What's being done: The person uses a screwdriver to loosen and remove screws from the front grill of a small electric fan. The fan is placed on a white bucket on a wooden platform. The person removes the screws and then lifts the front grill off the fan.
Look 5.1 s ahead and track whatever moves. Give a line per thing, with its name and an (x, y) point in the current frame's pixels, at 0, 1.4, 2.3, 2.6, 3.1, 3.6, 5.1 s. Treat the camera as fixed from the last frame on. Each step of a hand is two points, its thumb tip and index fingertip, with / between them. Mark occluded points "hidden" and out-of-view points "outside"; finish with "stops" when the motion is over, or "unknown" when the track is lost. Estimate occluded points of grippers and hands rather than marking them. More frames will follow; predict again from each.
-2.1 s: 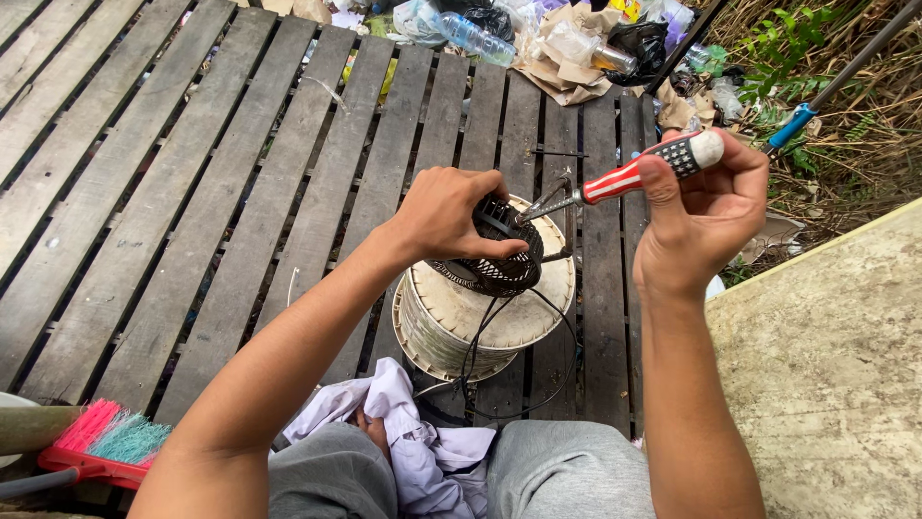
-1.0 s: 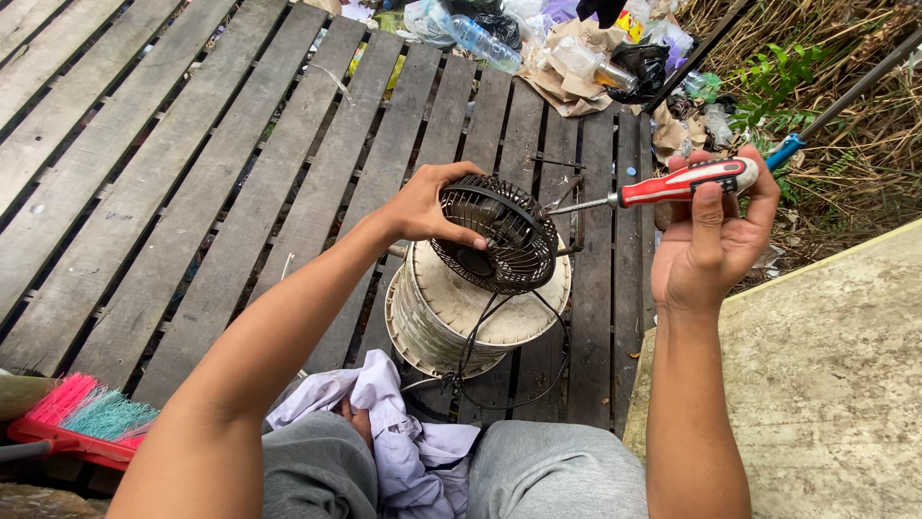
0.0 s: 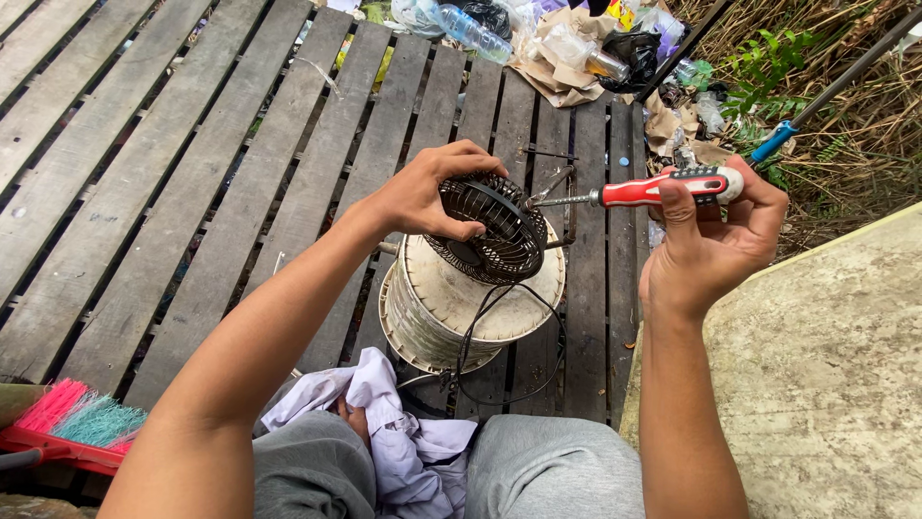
stars-and-stripes screwdriver: (648, 190) (654, 182) (653, 174) (648, 171) (647, 172) (650, 175) (641, 161)
right hand: (679, 187)/(726, 175) (685, 172)/(734, 158) (697, 146)/(735, 135) (698, 162)/(732, 129) (681, 165)/(726, 136) (697, 152)/(731, 119) (684, 145)/(703, 111)

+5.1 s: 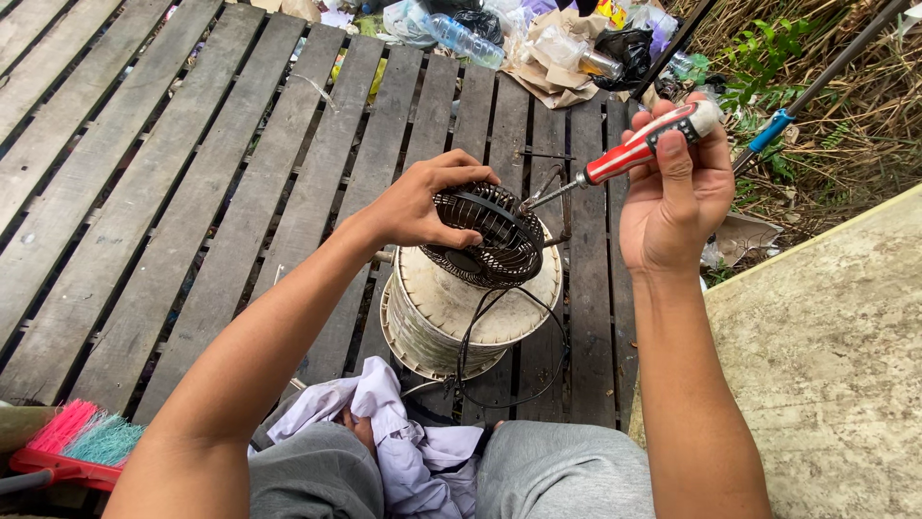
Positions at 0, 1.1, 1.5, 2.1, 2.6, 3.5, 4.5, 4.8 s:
right hand: (671, 139)/(688, 104) (648, 142)/(691, 97) (678, 137)/(702, 131) (661, 171)/(692, 124) (692, 126)/(720, 128) (684, 122)/(667, 140) (612, 152)/(699, 132) (599, 158)/(684, 111)

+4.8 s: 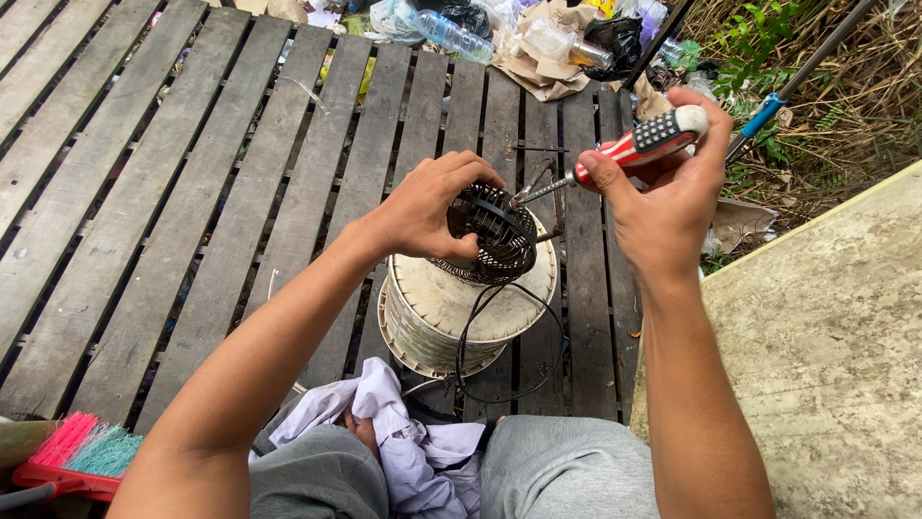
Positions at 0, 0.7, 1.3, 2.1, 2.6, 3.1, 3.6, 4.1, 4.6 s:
stars-and-stripes screwdriver: (619, 153) (617, 146) (604, 136) (617, 145) (617, 148) (621, 150) (624, 154) (623, 150) (626, 145)
left hand: (472, 246)/(495, 186) (518, 219)/(518, 195) (514, 210)/(506, 205) (502, 198)/(515, 203) (512, 212)/(514, 204) (514, 214)/(515, 206) (511, 202)/(513, 198) (501, 200)/(508, 192) (519, 208)/(532, 205)
right hand: (583, 151)/(665, 100) (645, 131)/(628, 129) (642, 120)/(677, 79) (668, 114)/(671, 102) (674, 121)/(665, 113) (674, 120)/(676, 104) (689, 123)/(668, 105) (720, 133)/(643, 118) (704, 128)/(689, 84)

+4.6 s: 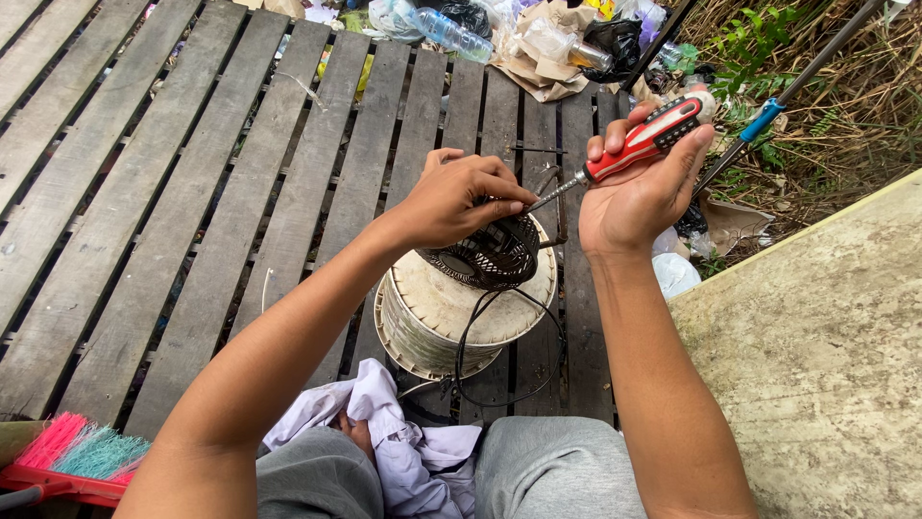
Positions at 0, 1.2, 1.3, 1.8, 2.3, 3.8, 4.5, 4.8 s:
stars-and-stripes screwdriver: (630, 148) (627, 153) (632, 153) (654, 197) (562, 227) stops
left hand: (520, 210)/(533, 206) (524, 214)/(515, 195) (526, 212)/(524, 197) (535, 214)/(510, 203) (537, 232)/(526, 199) (525, 212)/(513, 197) (526, 214)/(514, 196) (517, 214)/(532, 197)
right hand: (709, 134)/(694, 89) (714, 144)/(669, 90) (721, 146)/(678, 95) (676, 147)/(673, 141) (522, 249)/(531, 192) stops

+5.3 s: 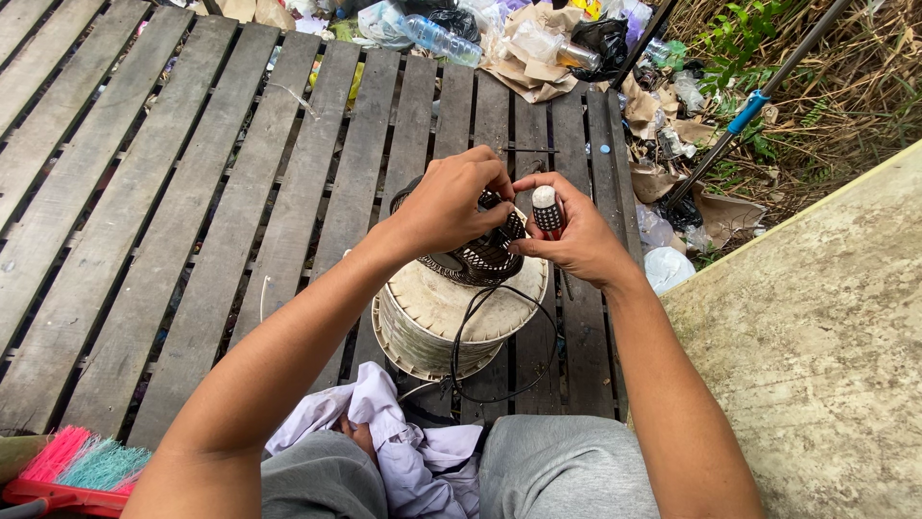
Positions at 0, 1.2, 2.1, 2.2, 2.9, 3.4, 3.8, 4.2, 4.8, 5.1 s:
stars-and-stripes screwdriver: (549, 221) (567, 207) (552, 239) (552, 240) (552, 240) (551, 240) (559, 236) (581, 221) (564, 216) (537, 225)
left hand: (505, 209)/(501, 199) (509, 211)/(506, 171) (470, 271)/(494, 192) (472, 271)/(497, 192) (475, 273)/(499, 193) (475, 274)/(498, 192) (474, 273)/(499, 192) (475, 273)/(500, 191) (474, 276)/(498, 192) (462, 281)/(506, 201)
right hand: (506, 251)/(512, 192) (528, 200)/(529, 201) (533, 250)/(535, 246) (532, 250)/(536, 248) (531, 248)/(536, 249) (531, 250)/(538, 248) (540, 244)/(543, 235) (561, 216)/(564, 210) (537, 201)/(535, 180) (514, 217)/(512, 197)

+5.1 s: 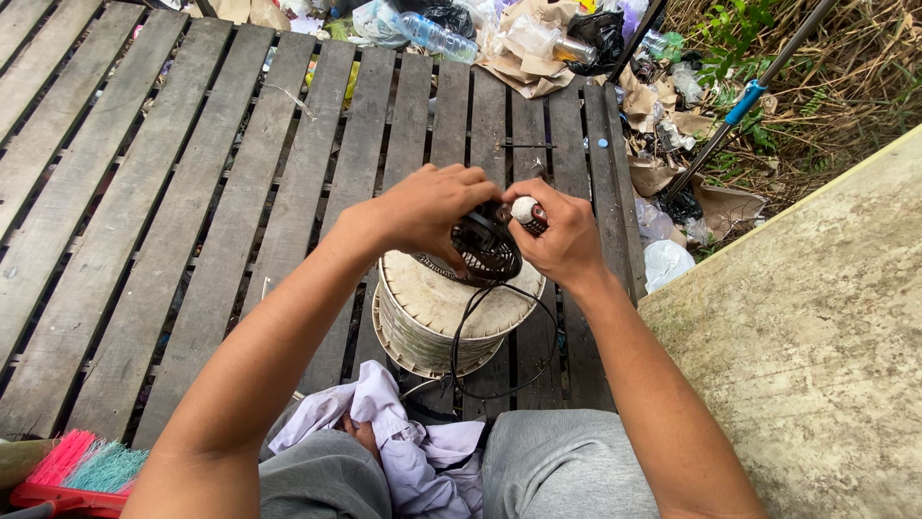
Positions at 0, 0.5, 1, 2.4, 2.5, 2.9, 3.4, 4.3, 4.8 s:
small black electric fan: (475, 242) (476, 243) (479, 246) (442, 215) (438, 212) (412, 224) (432, 201) (450, 216) (469, 207)
stars-and-stripes screwdriver: (533, 221) (530, 220) (539, 225) (585, 234) (575, 243) (554, 240) (565, 234) (573, 253) (573, 254)
left hand: (460, 278)/(502, 198) (460, 274)/(498, 203) (460, 277)/(504, 207) (407, 226)/(441, 150) (409, 217)/(438, 147) (377, 211)/(414, 149) (392, 175)/(414, 114) (427, 189)/(447, 212) (432, 154)/(425, 147)
right hand: (511, 213)/(508, 193) (508, 213)/(512, 199) (512, 218)/(512, 204) (555, 249)/(540, 214) (546, 280)/(520, 220) (522, 265)/(521, 237) (526, 254)/(519, 194) (549, 206)/(532, 199) (550, 208)/(556, 217)

